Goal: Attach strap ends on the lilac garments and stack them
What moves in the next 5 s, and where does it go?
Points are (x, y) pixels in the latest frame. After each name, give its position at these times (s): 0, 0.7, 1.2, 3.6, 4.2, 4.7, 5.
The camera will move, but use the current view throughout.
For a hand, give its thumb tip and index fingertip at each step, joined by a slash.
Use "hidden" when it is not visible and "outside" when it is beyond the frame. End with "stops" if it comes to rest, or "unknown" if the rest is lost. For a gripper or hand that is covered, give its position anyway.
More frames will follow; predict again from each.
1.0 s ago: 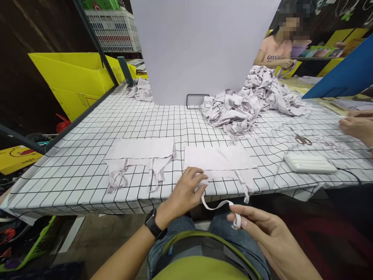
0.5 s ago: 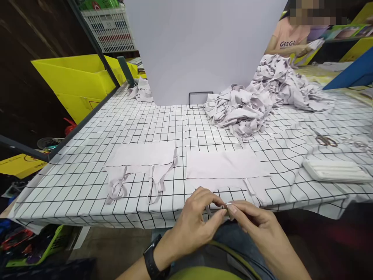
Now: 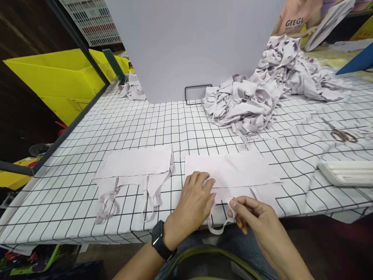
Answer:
lilac camisole with straps: (232, 179) (231, 174) (229, 175) (100, 233) (136, 176) (134, 167) (134, 167)
left hand: (213, 193)/(217, 187) (212, 180)/(215, 185) (211, 182)/(214, 188) (23, 212)/(24, 204) (106, 155)/(106, 152) (134, 156)/(138, 153) (191, 158)/(193, 163)
right hand: (226, 200)/(229, 215) (217, 175)/(221, 190) (215, 174)/(219, 188) (153, 178)/(160, 183) (166, 146)/(167, 150) (199, 128)/(196, 130) (249, 116)/(243, 117)

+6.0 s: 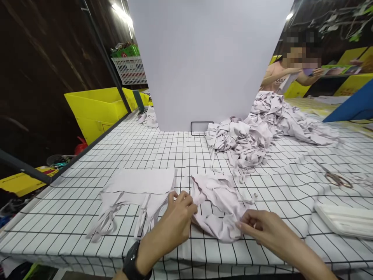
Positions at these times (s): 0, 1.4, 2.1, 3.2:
lilac camisole with straps: (219, 206) (217, 206) (214, 205) (205, 220)
left hand: (184, 216)/(194, 221) (192, 254)/(195, 254) (185, 209)/(183, 218) (209, 193)/(204, 192)
right hand: (237, 214)/(248, 229) (226, 161)/(227, 158) (235, 174)/(233, 174) (197, 204)/(200, 208)

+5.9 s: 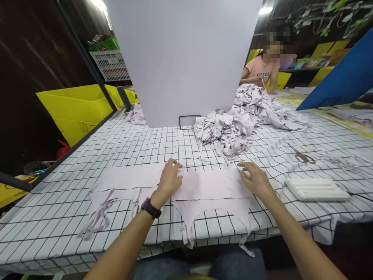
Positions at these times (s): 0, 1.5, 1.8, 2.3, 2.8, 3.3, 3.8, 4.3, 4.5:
lilac camisole with straps: (213, 193) (203, 196) (209, 195) (210, 191) (209, 188) (211, 186) (209, 186) (212, 191) (215, 190)
left hand: (180, 176)/(185, 170) (247, 213)/(243, 192) (251, 223)/(258, 222) (242, 225)/(245, 233) (226, 203)/(227, 202) (223, 193)/(226, 197) (225, 191)/(225, 199) (220, 196)/(223, 198) (198, 190)/(204, 187)
right hand: (241, 171)/(237, 170) outside (277, 261)/(262, 255) (243, 232)/(236, 236) (241, 211)/(240, 222) (231, 189)/(234, 206) (229, 185)/(235, 202) (232, 202)/(237, 214) (221, 232)/(221, 238)

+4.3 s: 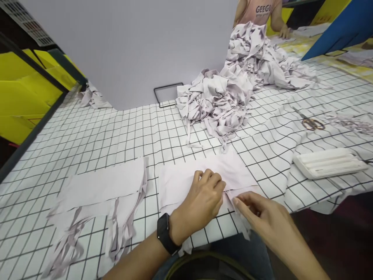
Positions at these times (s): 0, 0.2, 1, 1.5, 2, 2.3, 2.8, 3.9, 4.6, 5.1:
lilac camisole with straps: (209, 188) (212, 189) (203, 204) (204, 206) (204, 210) (205, 219) (200, 228) (207, 187) stops
left hand: (219, 191)/(223, 193) (191, 191)/(198, 185) (174, 261)/(176, 261) (197, 237)/(193, 211) (197, 236)/(192, 210) (196, 236)/(192, 211) outside (190, 193)/(194, 197) (189, 193)/(191, 201) (181, 201)/(188, 204)
right hand: (234, 199)/(240, 210) (223, 240)/(223, 241) (182, 277)/(191, 267) outside outside outside outside (193, 196)/(203, 206) (188, 191)/(199, 203) (188, 207)/(202, 223)

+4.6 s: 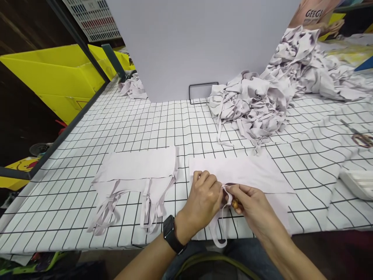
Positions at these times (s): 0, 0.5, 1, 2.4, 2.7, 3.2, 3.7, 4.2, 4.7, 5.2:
lilac camisole with straps: (240, 184) (241, 184) (240, 186) (104, 270) (129, 191) (141, 176) (131, 179) stops
lilac camisole with straps: hidden hidden hidden hidden hidden hidden (258, 131) (258, 172) (260, 194) (274, 187)
left hand: (220, 187)/(220, 195) (210, 193)/(216, 198) (195, 160)/(195, 157) outside (89, 170)/(92, 164) (103, 163)/(109, 155) (159, 163)/(165, 158) (233, 193)/(247, 186) (240, 172)/(258, 170) (225, 161)/(230, 163)
right hand: (223, 184)/(231, 197) (221, 199)/(233, 217) (262, 156)/(269, 160) unknown

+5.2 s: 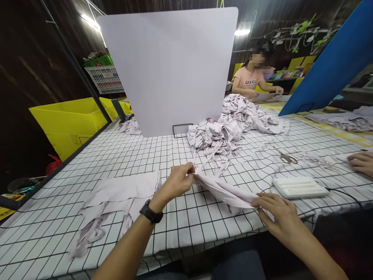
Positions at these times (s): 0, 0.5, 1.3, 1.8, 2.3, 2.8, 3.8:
lilac camisole with straps: (226, 193) (222, 202) (222, 201) (223, 190) (215, 186) (224, 199) (213, 190)
left hand: (191, 175)/(195, 177) (206, 192)/(202, 186) (199, 197)/(205, 185) (193, 186)/(192, 195) (181, 186)/(168, 191) (180, 167)/(172, 175) (224, 218)/(223, 206)
right hand: (260, 209)/(251, 209) (237, 195)/(234, 196) (233, 182)/(229, 184) (234, 170)/(235, 173) (245, 166)/(249, 173) (250, 169)/(255, 175) (211, 166)/(210, 169)

